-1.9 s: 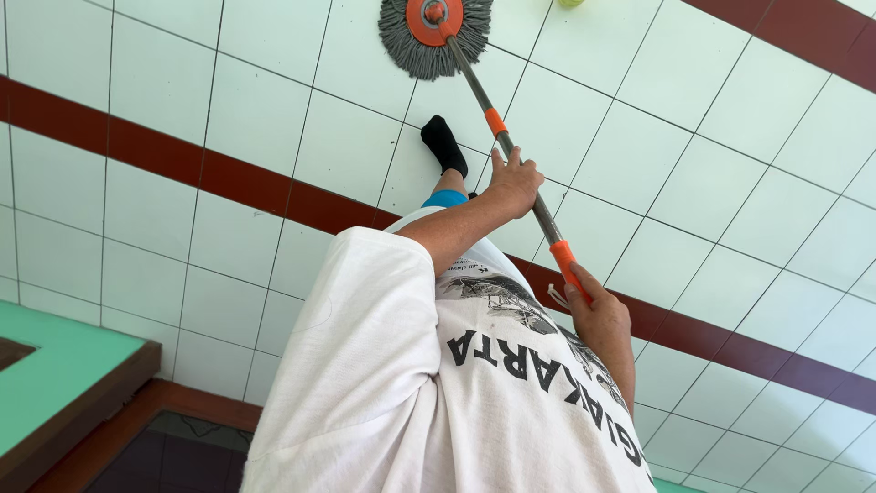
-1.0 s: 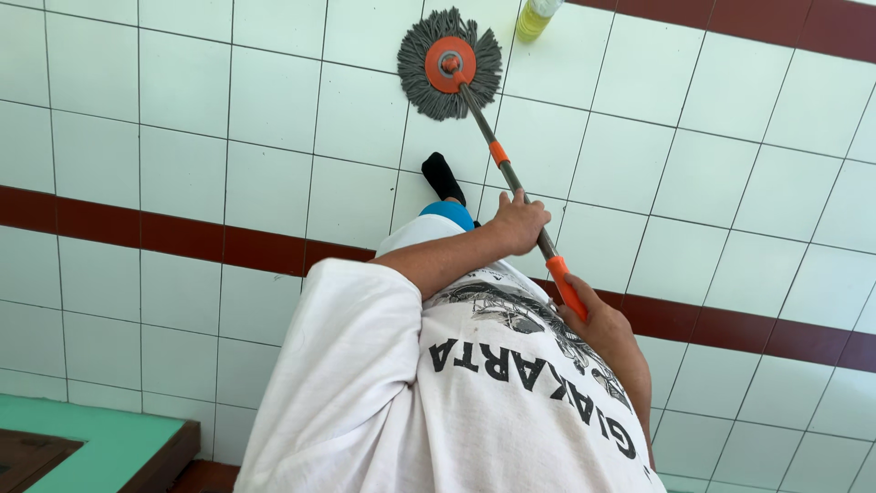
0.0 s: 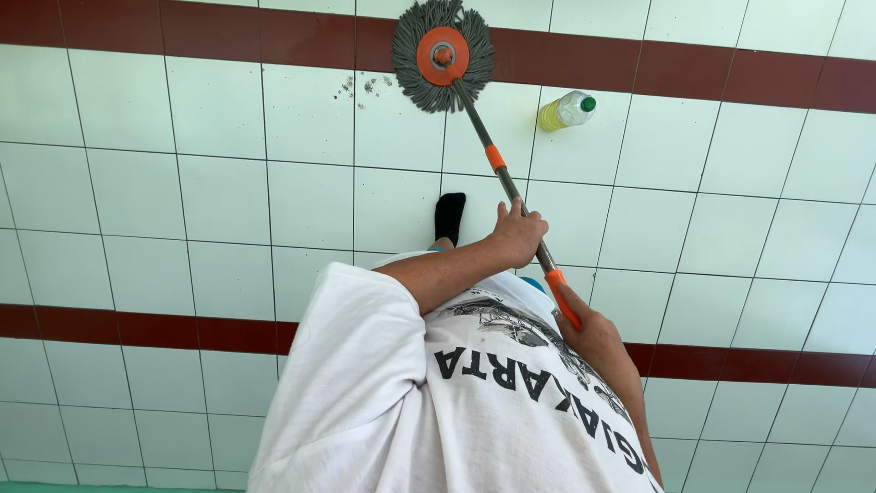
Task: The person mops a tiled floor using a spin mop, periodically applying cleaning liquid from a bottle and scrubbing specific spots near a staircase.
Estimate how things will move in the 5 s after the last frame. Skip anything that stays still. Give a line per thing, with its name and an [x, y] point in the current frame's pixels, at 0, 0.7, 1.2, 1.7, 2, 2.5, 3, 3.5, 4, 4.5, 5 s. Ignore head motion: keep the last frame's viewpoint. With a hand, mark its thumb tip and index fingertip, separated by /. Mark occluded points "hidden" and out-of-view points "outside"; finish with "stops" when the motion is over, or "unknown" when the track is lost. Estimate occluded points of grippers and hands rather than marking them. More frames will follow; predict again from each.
spin mop with grey and orange head and metal handle: [494, 157] [476, 97] [482, 89] [497, 117] [516, 131] [553, 88] [548, 156] [552, 171] [577, 309] [603, 310] [648, 256]
left hand: [523, 245]/[532, 235] [506, 193]/[519, 173] [508, 187]/[522, 166] [525, 216]/[534, 200] [536, 233]/[548, 218] [552, 185]/[567, 180] [552, 255]/[562, 248] [536, 230]/[545, 232] [568, 375]/[572, 374] [564, 363]/[578, 363] [603, 307]/[616, 307]
right hand: [555, 316]/[562, 284] [535, 247]/[540, 212] [532, 237]/[541, 207] [547, 268]/[555, 241] [563, 295]/[570, 266] [564, 244]/[575, 222] [560, 324]/[573, 295] [562, 335]/[570, 307] outside/[586, 472] [569, 468]/[580, 451] [602, 394]/[612, 377]

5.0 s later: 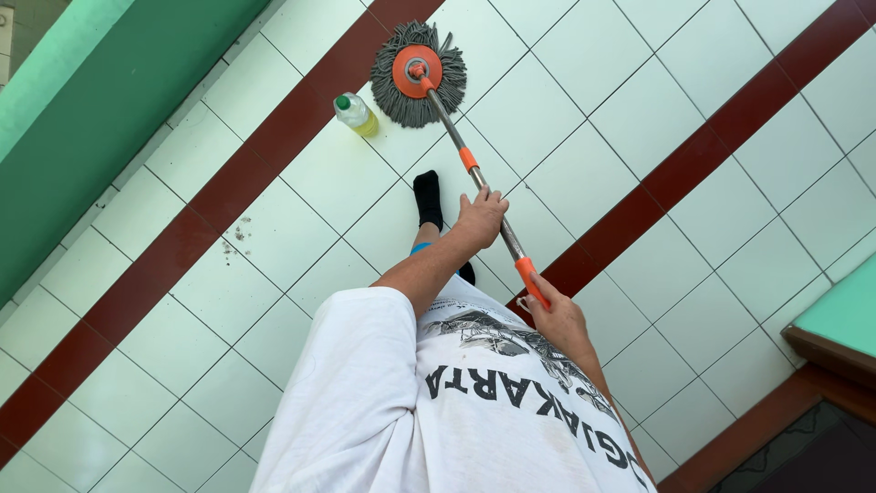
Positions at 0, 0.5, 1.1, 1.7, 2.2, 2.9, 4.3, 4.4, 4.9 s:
spin mop with grey and orange head and metal handle: [468, 159] [461, 113] [445, 83] [446, 5] outside outside outside outside outside
left hand: [492, 224]/[503, 213] [499, 190]/[507, 180] [494, 156]/[502, 147] [513, 80]/[514, 69] [554, 16]/[555, 14] outside outside outside outside
right hand: [530, 298]/[534, 274] [548, 252]/[558, 230] [543, 209]/[553, 189] [584, 89]/[585, 74] outside outside outside outside outside

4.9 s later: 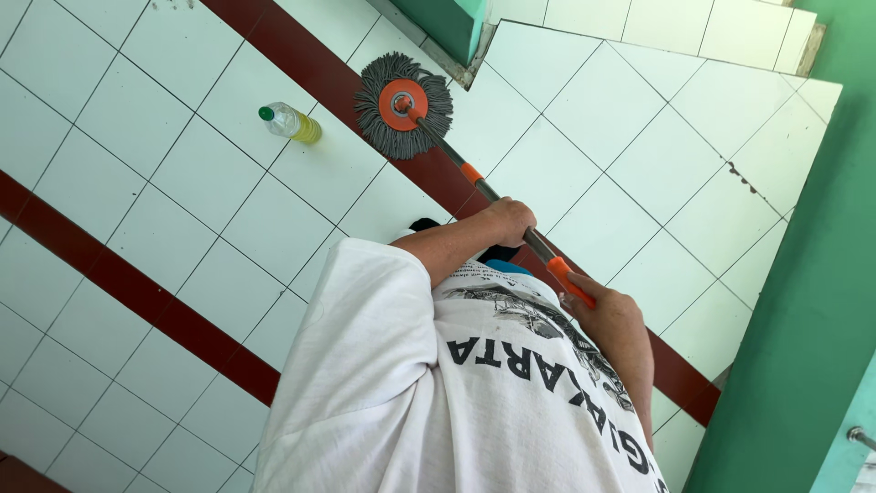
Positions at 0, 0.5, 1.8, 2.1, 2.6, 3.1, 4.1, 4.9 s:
spin mop with grey and orange head and metal handle: [471, 173] [516, 187] [386, 75] [329, 46] [309, 25] [414, 46] outside outside
left hand: [531, 241]/[519, 242] [588, 243]/[581, 244] [478, 124]/[475, 122] [421, 106]/[423, 95] [408, 80]/[408, 72] [507, 98]/[509, 98] [446, 4]/outside outside
right hand: [561, 298]/[572, 277] [658, 301]/[660, 274] [516, 139]/[517, 119] [438, 106]/[440, 88] [418, 80]/[422, 63] [565, 115]/[572, 93] outside outside

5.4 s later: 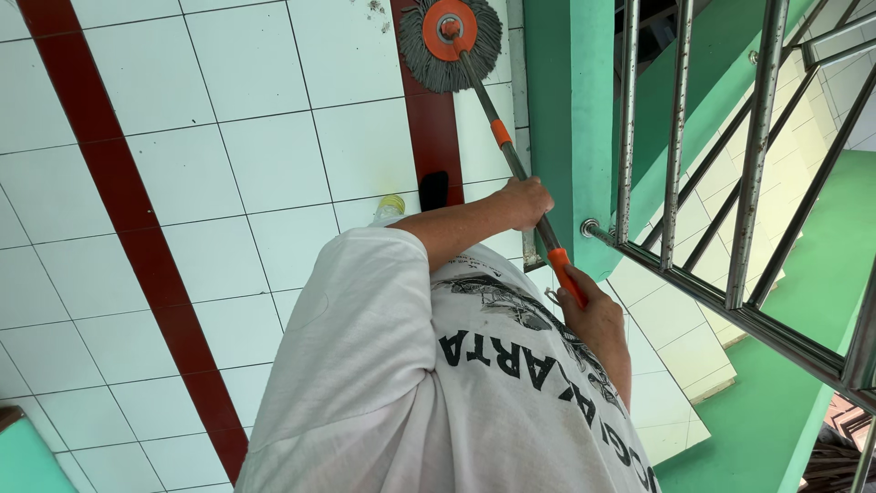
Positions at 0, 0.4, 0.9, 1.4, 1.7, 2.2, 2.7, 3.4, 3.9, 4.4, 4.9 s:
spin mop with grey and orange head and metal handle: [500, 131] [504, 146] [543, 248] [517, 206] [489, 206] [474, 218] [446, 176] [404, 144] [396, 185] [367, 233] [324, 226]
left hand: [526, 223]/[535, 218] [529, 231]/[536, 226] [567, 321]/[567, 322] [549, 278]/[553, 274] [533, 267]/[536, 263] [526, 273]/[532, 267] [504, 238]/[510, 234] [466, 214]/[467, 215] [451, 248]/[456, 245] [410, 290]/[419, 282] [364, 285]/[373, 283]
right hand: [560, 291]/[570, 267] [560, 306]/[568, 280] [607, 412]/[614, 386] [584, 356]/[591, 326] [580, 346]/[582, 315] [582, 350]/[582, 319] [561, 308]/[561, 279] [510, 279]/[515, 252] [487, 320]/[491, 291] [439, 373]/[444, 338] [379, 364]/[390, 334]

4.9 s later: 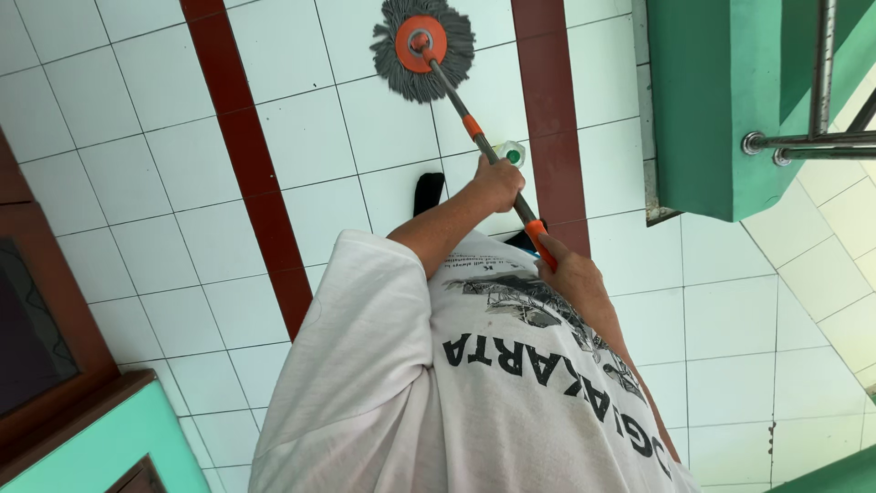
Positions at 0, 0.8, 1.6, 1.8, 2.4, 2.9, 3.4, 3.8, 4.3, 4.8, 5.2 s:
spin mop with grey and orange head and metal handle: [472, 126] [404, 80] [397, 104] [386, 92] [354, 169] [311, 224] [251, 200] [227, 200] [219, 247] [194, 215] [168, 209]
left hand: [505, 199]/[512, 199] [443, 169]/[447, 170] [430, 191]/[434, 194] [413, 180]/[418, 180] [385, 248]/[389, 248] [346, 299]/[350, 297] [290, 275]/[291, 272] [264, 277]/[266, 275] [246, 323]/[251, 322] [231, 293]/[240, 286] [217, 280]/[226, 277]
right hand: [539, 269]/[546, 239] [449, 230]/[464, 204] [433, 260]/[452, 237] [413, 243]/[431, 222] [357, 327]/[382, 304] [312, 389]/[339, 361] [228, 358]/[258, 334] [198, 352]/[229, 329] [198, 413]/[230, 394] [180, 370]/[208, 354] [180, 352]/[208, 333]

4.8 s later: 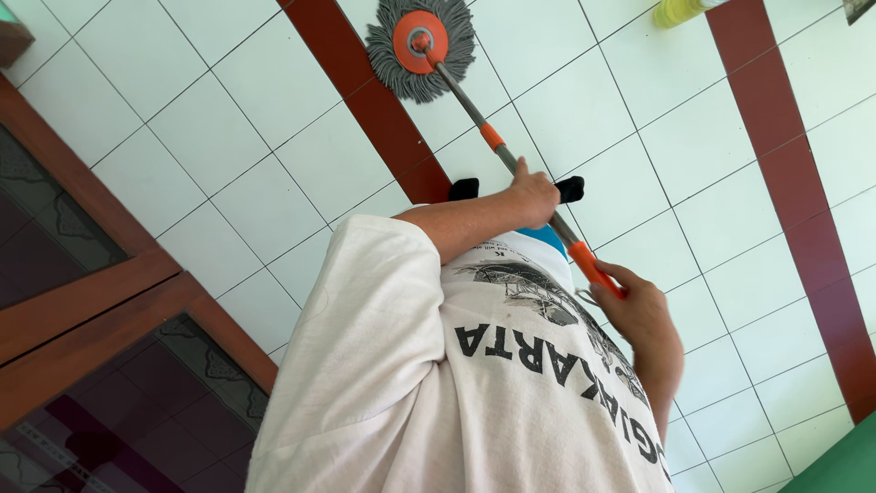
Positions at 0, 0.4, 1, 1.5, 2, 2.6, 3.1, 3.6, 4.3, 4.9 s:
spin mop with grey and orange head and metal handle: [491, 136] [460, 141] [452, 161] [480, 170] [490, 150] [527, 178] [543, 205] [505, 233] [509, 282] [524, 305]
left hand: [542, 216]/[540, 209] [526, 206]/[526, 203] [532, 217]/[525, 217] [540, 233]/[541, 233] [548, 212]/[545, 211] [596, 207]/[597, 206] [619, 234]/[619, 233] [577, 267]/[576, 261] [573, 313]/[570, 310] [585, 335]/[580, 331]
right hand: [591, 288]/[597, 266] [582, 268]/[588, 243] [596, 280]/[599, 249] [606, 306]/[610, 278] [611, 279]/[615, 252] [690, 267]/[679, 235] [719, 295]/[709, 261] [662, 344]/[653, 312] [646, 408]/[642, 371] [659, 427]/[653, 392]

